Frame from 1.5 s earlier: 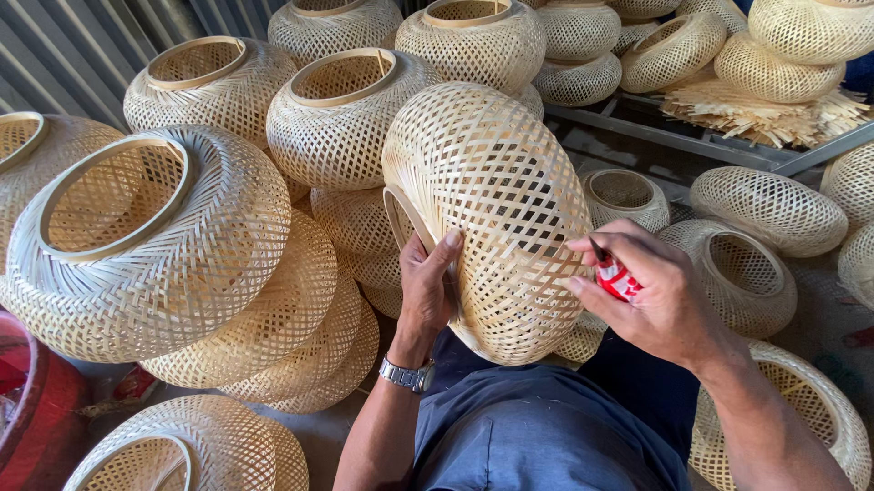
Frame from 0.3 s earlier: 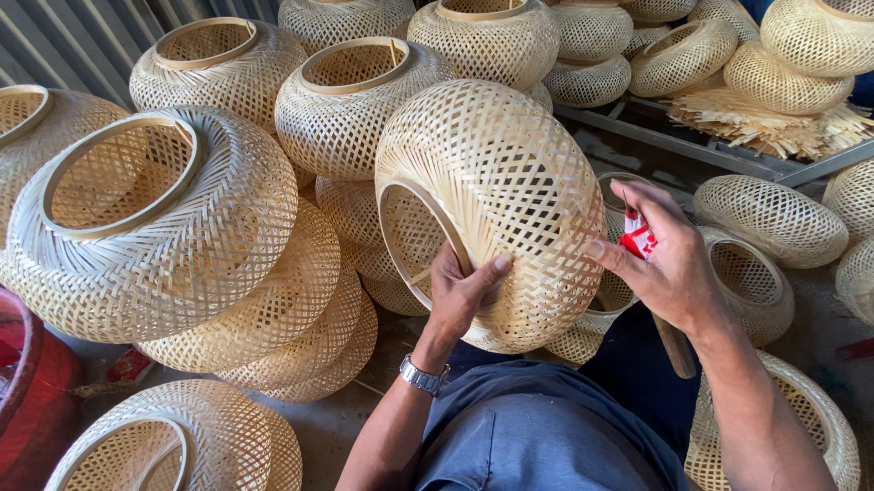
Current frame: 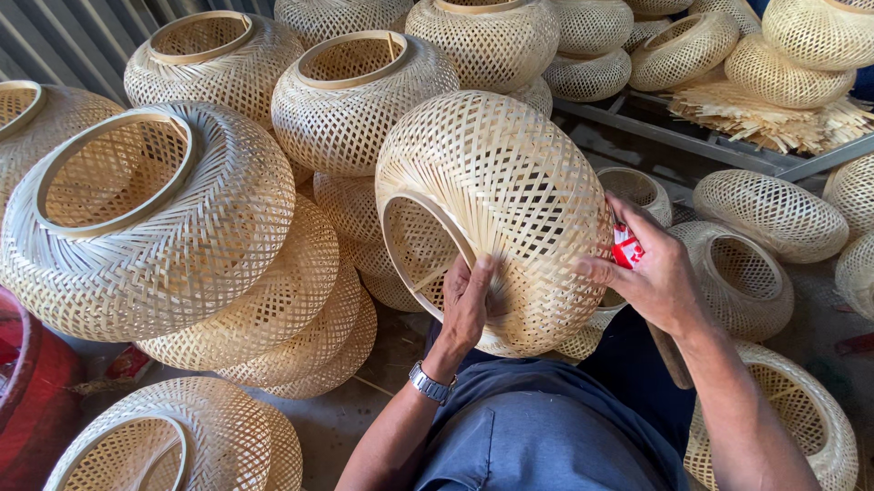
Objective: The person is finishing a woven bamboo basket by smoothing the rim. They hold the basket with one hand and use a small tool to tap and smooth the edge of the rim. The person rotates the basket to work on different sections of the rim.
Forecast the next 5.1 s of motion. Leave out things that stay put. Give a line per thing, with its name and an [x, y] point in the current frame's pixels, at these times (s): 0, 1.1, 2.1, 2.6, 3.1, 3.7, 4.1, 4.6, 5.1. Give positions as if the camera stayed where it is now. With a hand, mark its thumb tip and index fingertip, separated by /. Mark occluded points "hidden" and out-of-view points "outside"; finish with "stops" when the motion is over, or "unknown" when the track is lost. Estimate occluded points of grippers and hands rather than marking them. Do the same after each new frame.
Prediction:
round woven bamboo basket: [492, 221] [498, 203] [492, 217] [516, 202] [508, 197] [500, 194] [500, 194] [508, 193] [502, 186]
knife with red and white wrapped grip: [628, 252] [655, 282] [560, 267] [683, 279] [619, 280] [620, 268] [615, 270] [608, 273] [602, 266]
left hand: [486, 260]/[496, 247] [437, 220]/[457, 206] [463, 226]/[485, 232] [477, 233]/[472, 206] [480, 235]/[472, 209] [487, 238]/[475, 211] [465, 229]/[464, 206] [464, 228]/[464, 205] [478, 231]/[470, 207]
right hand: [577, 266]/[607, 195] [600, 276]/[629, 233] [544, 275]/[557, 246] [632, 266]/[653, 230] [602, 295]/[612, 244] [603, 287]/[563, 235] [575, 304]/[557, 255] [593, 297]/[580, 204] [604, 285]/[577, 202]

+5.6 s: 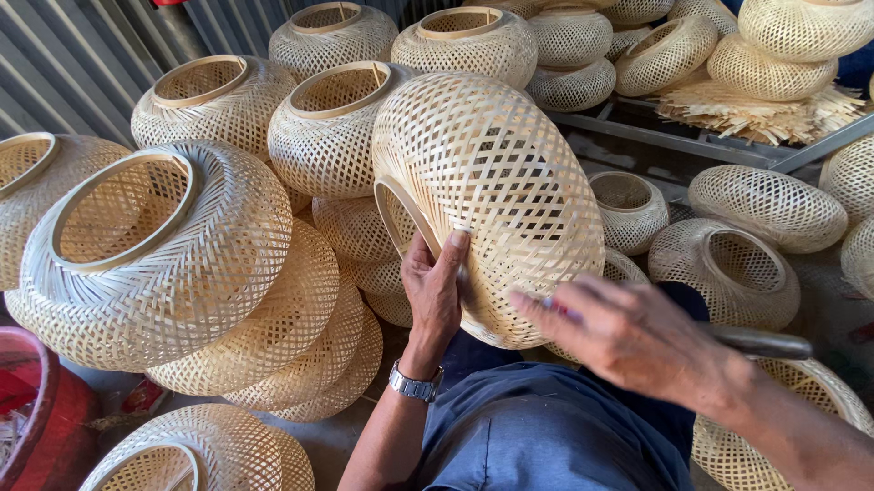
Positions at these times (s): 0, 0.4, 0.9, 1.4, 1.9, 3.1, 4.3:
round woven bamboo basket: [488, 207] [485, 200] [455, 194] [495, 212] [489, 201] [498, 223] [452, 200]
knife with red and white wrapped grip: [568, 312] [602, 280] [573, 267] [619, 272] [599, 262] hidden [589, 263]
left hand: [456, 237]/[456, 218] [452, 240]/[450, 219] [470, 254]/[451, 233] [456, 240]/[457, 220] [466, 242]/[464, 223] [462, 235]/[464, 221] [475, 243]/[455, 233]
right hand: [555, 320]/[508, 294] [578, 297]/[575, 219] [558, 280]/[561, 218] [603, 301]/[576, 211] [609, 285]/[563, 208] [589, 311]/[562, 260] [564, 275]/[563, 200]

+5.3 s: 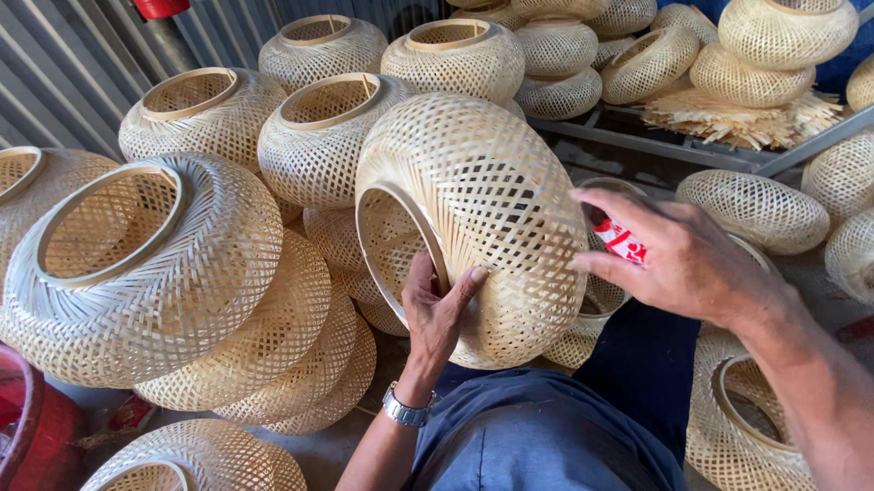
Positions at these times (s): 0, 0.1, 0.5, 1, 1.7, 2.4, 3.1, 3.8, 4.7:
round woven bamboo basket: [472, 228] [481, 233] [497, 245] [505, 245] [506, 248] [493, 236] [488, 254] [519, 209] [516, 200]
knife with red and white wrapped grip: [623, 243] [611, 244] [583, 253] [574, 268] [568, 277] [615, 258] [599, 255] [655, 273] [646, 250]
left hand: [479, 273]/[461, 252] [484, 279]/[467, 255] [494, 292]/[479, 268] [496, 297]/[486, 264] [499, 301]/[495, 271] [485, 306]/[473, 269] [393, 256]/[421, 235] [446, 184]/[467, 180] [446, 174]/[470, 171]
right hand: [581, 272]/[578, 199] [580, 268]/[559, 212] [561, 266]/[535, 227] [570, 281]/[524, 247] [569, 282]/[532, 252] [573, 278]/[572, 234] [571, 274]/[565, 220] [596, 274]/[614, 215] [594, 260]/[609, 190]

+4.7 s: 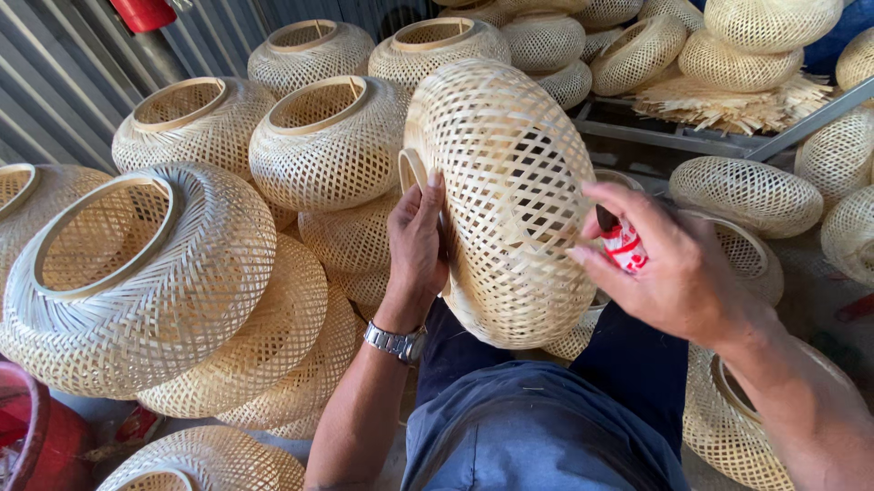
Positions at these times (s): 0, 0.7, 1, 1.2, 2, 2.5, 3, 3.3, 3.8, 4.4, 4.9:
round woven bamboo basket: [500, 203] [497, 205] [497, 200] [493, 202] [474, 225] [468, 241] [485, 207] [491, 167] [513, 124] [509, 93] [516, 87]
knife with red and white wrapped grip: [625, 248] [634, 248] [628, 249] [630, 243] [583, 224] [565, 254] [641, 314] [600, 336] [615, 207] [577, 142] [559, 127]
left hand: [430, 180]/[454, 176] [419, 193]/[437, 182] [418, 192]/[436, 192] [418, 199]/[433, 196] [434, 264]/[442, 250] [347, 237]/[414, 230] [422, 210]/[444, 208] [437, 183]/[456, 186] [454, 132]/[469, 136] [442, 110]/[462, 103] [442, 113]/[468, 106]
right hand: [576, 260]/[586, 191] [583, 253]/[596, 196] [581, 253]/[588, 198] [577, 252]/[584, 204] [537, 230]/[551, 188] [522, 276]/[539, 219] [632, 261]/[619, 259] [590, 300]/[573, 303] [615, 181]/[604, 166] [566, 155]/[581, 105] [546, 142]/[563, 79]

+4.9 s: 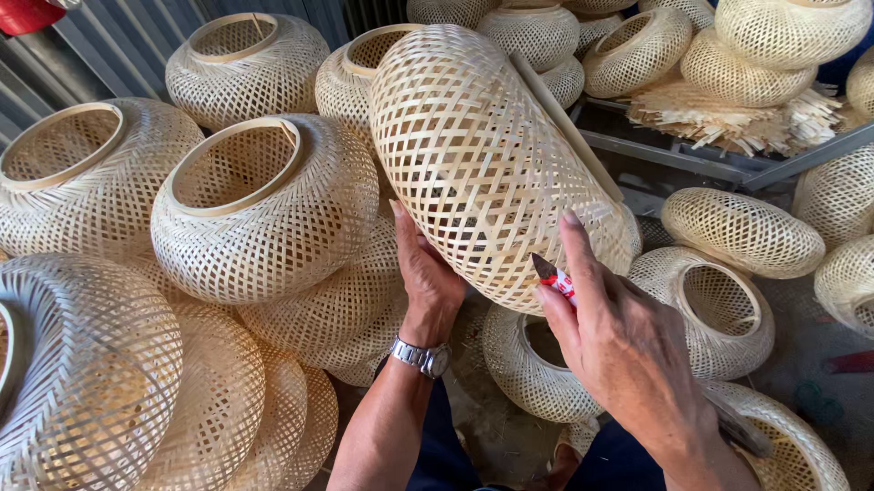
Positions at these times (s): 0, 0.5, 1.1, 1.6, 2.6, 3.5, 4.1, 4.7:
round woven bamboo basket: [500, 169] [478, 165] [501, 210] [486, 196] [506, 234] [468, 203] [496, 201] [537, 222]
knife with red and white wrapped grip: [560, 284] [558, 275] [566, 287] [573, 297] [592, 299] [563, 302] [614, 297] [617, 302]
left hand: [395, 212]/[434, 186] [394, 222]/[425, 192] [404, 208]/[434, 194] [402, 219]/[428, 200] [416, 215]/[446, 217] [431, 242]/[439, 230] [493, 248]/[493, 249] [522, 244]/[524, 250]
right hand: [540, 298]/[569, 210] [553, 292]/[563, 222] [620, 260]/[614, 217] [555, 319]/[570, 239] [584, 302]/[537, 273] [547, 314]/[572, 241] [599, 310]/[630, 240] [598, 314]/[588, 282]

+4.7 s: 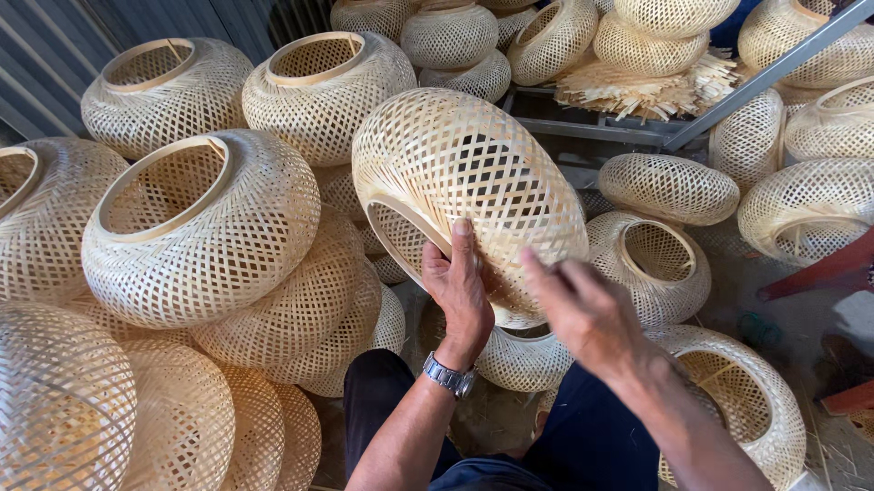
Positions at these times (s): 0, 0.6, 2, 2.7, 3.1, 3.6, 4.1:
round woven bamboo basket: [470, 205] [452, 198] [472, 215] [472, 223] [481, 227] [479, 229] [467, 214]
knife with red and white wrapped grip: [546, 264] [550, 269] [591, 285] [556, 283] [555, 284] [639, 260] [589, 281]
left hand: [459, 227]/[463, 234] [457, 235]/[454, 226] [469, 241]/[470, 250] [482, 243]/[474, 256] [488, 246]/[476, 263] [450, 249]/[456, 242] [456, 253]/[454, 253]
right hand: [538, 281]/[522, 252] [538, 281]/[561, 214] [558, 301]/[544, 250] [535, 310]/[525, 260] [539, 309]/[529, 258] [587, 264]/[602, 220] [542, 287]/[546, 251]

